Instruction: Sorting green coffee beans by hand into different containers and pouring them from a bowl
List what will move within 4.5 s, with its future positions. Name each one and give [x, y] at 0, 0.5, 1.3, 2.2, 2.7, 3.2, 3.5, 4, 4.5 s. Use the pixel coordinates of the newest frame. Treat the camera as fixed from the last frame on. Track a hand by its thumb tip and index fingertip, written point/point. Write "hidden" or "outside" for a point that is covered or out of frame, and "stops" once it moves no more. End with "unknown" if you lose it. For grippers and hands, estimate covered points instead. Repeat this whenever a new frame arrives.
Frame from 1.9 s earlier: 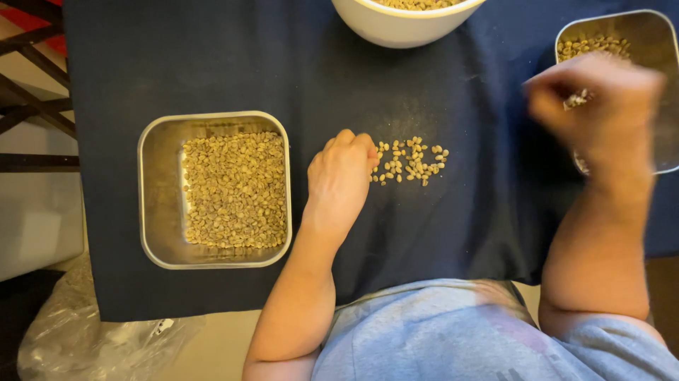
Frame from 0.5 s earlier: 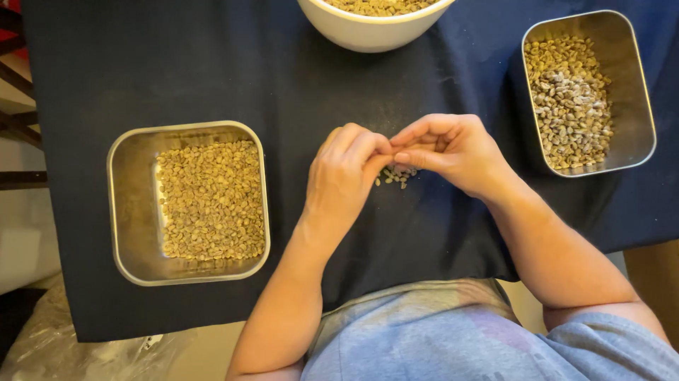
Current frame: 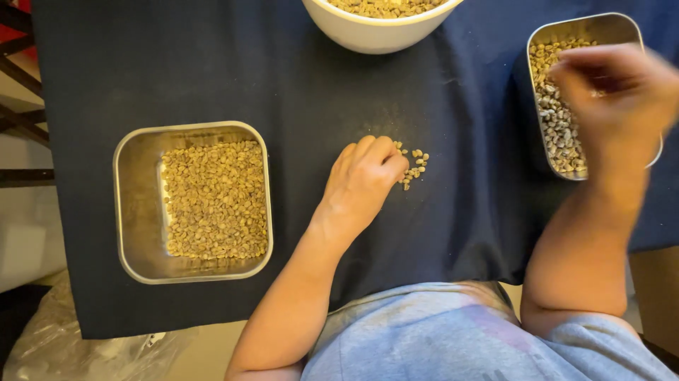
small pile of green coffee beans: [410, 166] [410, 166] [410, 166] [377, 169] [382, 167] [393, 165] stops
left hand: [384, 167]/[386, 178] [405, 159]/[401, 161] [368, 170]/[363, 142] [351, 187]/[354, 150] [358, 169]/[363, 146] [363, 160]/[365, 147] [361, 163]/[369, 138] [378, 164]/[389, 148] [373, 165]/[369, 163]
right hand: [555, 63]/[565, 53] [485, 100]/[488, 95] [574, 77]/[567, 65] [397, 161]/[399, 158] [393, 155]/[397, 161] [442, 127]/[442, 126] [575, 60]/[576, 57] [423, 130]/[419, 126] [406, 158]/[407, 154]

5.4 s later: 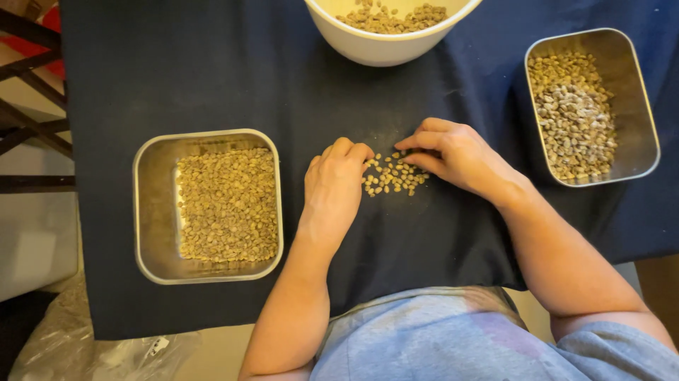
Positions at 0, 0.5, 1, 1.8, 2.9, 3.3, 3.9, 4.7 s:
small pile of green coffee beans: [394, 174] [389, 174] [376, 177] [400, 174] [405, 172] [397, 173] [388, 172] [400, 171]
left hand: [367, 166]/[369, 159] [357, 169]/[362, 157] [356, 181]/[357, 156] [369, 185]/[373, 152] [389, 175]/[381, 177] [379, 167]/[380, 164] [358, 168]/[357, 158] [368, 173]/[364, 167]
right hand: [406, 162]/[402, 149] [399, 173]/[396, 150] [371, 180]/[372, 177] [545, 91]/[550, 83] [423, 167]/[425, 160] [419, 172]/[418, 166] [410, 169]/[420, 169] [490, 112]/[489, 108]

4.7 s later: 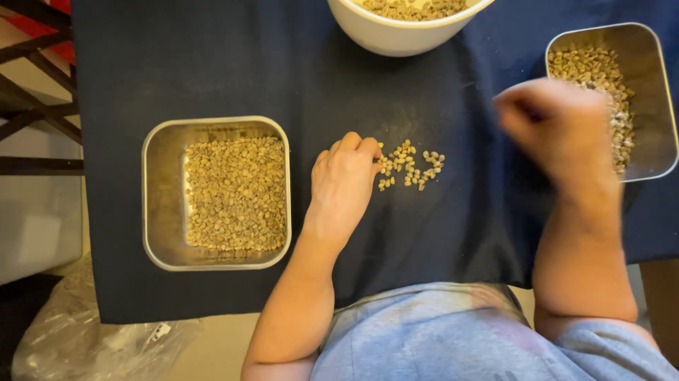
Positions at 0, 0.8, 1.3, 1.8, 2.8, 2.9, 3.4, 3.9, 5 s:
left hand: [377, 166]/[372, 161] [380, 167]/[383, 167] [393, 165]/[385, 166] [370, 157]/[382, 144] [378, 171]/[383, 152] [382, 175]/[380, 156] [385, 189]/[382, 159] [376, 169]/[375, 156] [389, 174]/[386, 159]
right hand: [504, 108]/[503, 104] [468, 123]/[471, 114] [430, 174]/[434, 169] [413, 157]/[404, 151] [418, 155]/[418, 147] [417, 153]/[419, 146] [421, 156]/[423, 149] [420, 179]/[429, 175] [597, 96]/[592, 83]

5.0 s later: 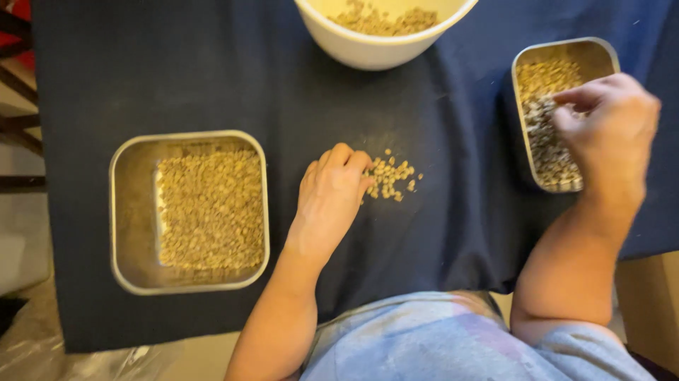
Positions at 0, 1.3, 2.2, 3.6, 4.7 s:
left hand: [370, 185]/[366, 170] [362, 169]/[372, 164] [362, 174]/[358, 169] [378, 189]/[369, 187] [370, 207]/[365, 173]
right hand: [564, 106]/[559, 94] [403, 165]/[403, 158] [393, 169]/[394, 161] [422, 197]/[410, 161] [390, 193]/[385, 184]

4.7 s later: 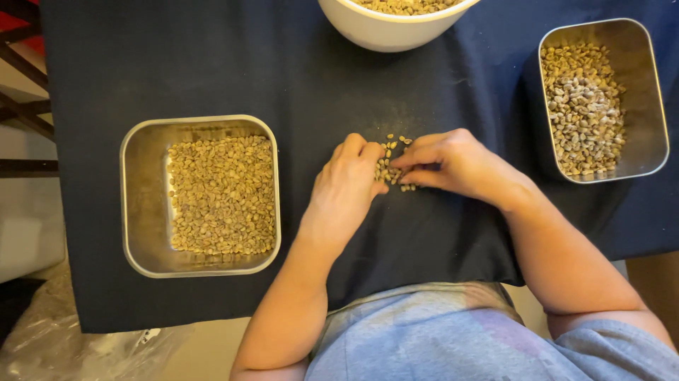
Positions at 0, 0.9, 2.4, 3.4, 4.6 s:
left hand: [383, 195]/[378, 160] [385, 165]/[384, 160] [375, 162]/[375, 159] [366, 172]/[375, 147] [372, 168]/[373, 167]
right hand: [403, 181]/[398, 172] [411, 168]/[409, 161] [416, 153]/[413, 142] [573, 70]/[570, 67] [400, 173]/[401, 171]

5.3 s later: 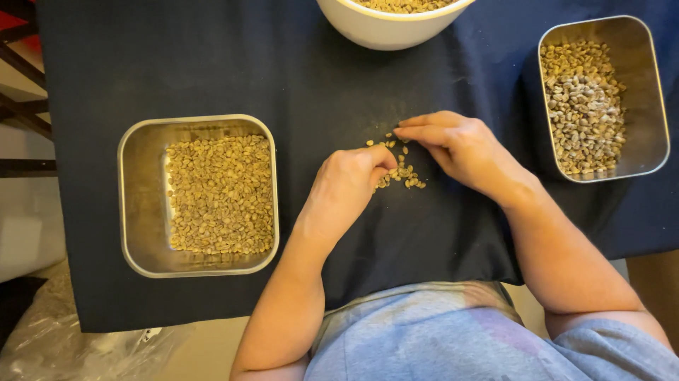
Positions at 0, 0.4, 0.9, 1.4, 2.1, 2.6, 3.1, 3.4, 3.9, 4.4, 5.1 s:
small pile of green coffee beans: [399, 169] [394, 171] [396, 168] [393, 161] [392, 170] [382, 172] [380, 174] [382, 174] [386, 171] [379, 173] [377, 175]
left hand: [385, 171]/[392, 167] [371, 144]/[387, 142] [390, 204]/[379, 156] [386, 178]/[382, 170] [375, 172]/[378, 166] [371, 169]/[374, 164] [368, 171]/[373, 166] [369, 171]/[378, 167] [352, 163]/[365, 156] [361, 174]/[356, 165] [358, 176]/[352, 171]
right hand: [420, 139]/[399, 136] [419, 151]/[400, 145] [426, 190]/[417, 156] [400, 179]/[402, 170] [424, 166]/[418, 161] [392, 174]/[392, 172] [387, 178]/[395, 176] [395, 178]/[398, 172] [413, 158]/[411, 156] [382, 175]/[381, 169] [376, 173]/[377, 164]

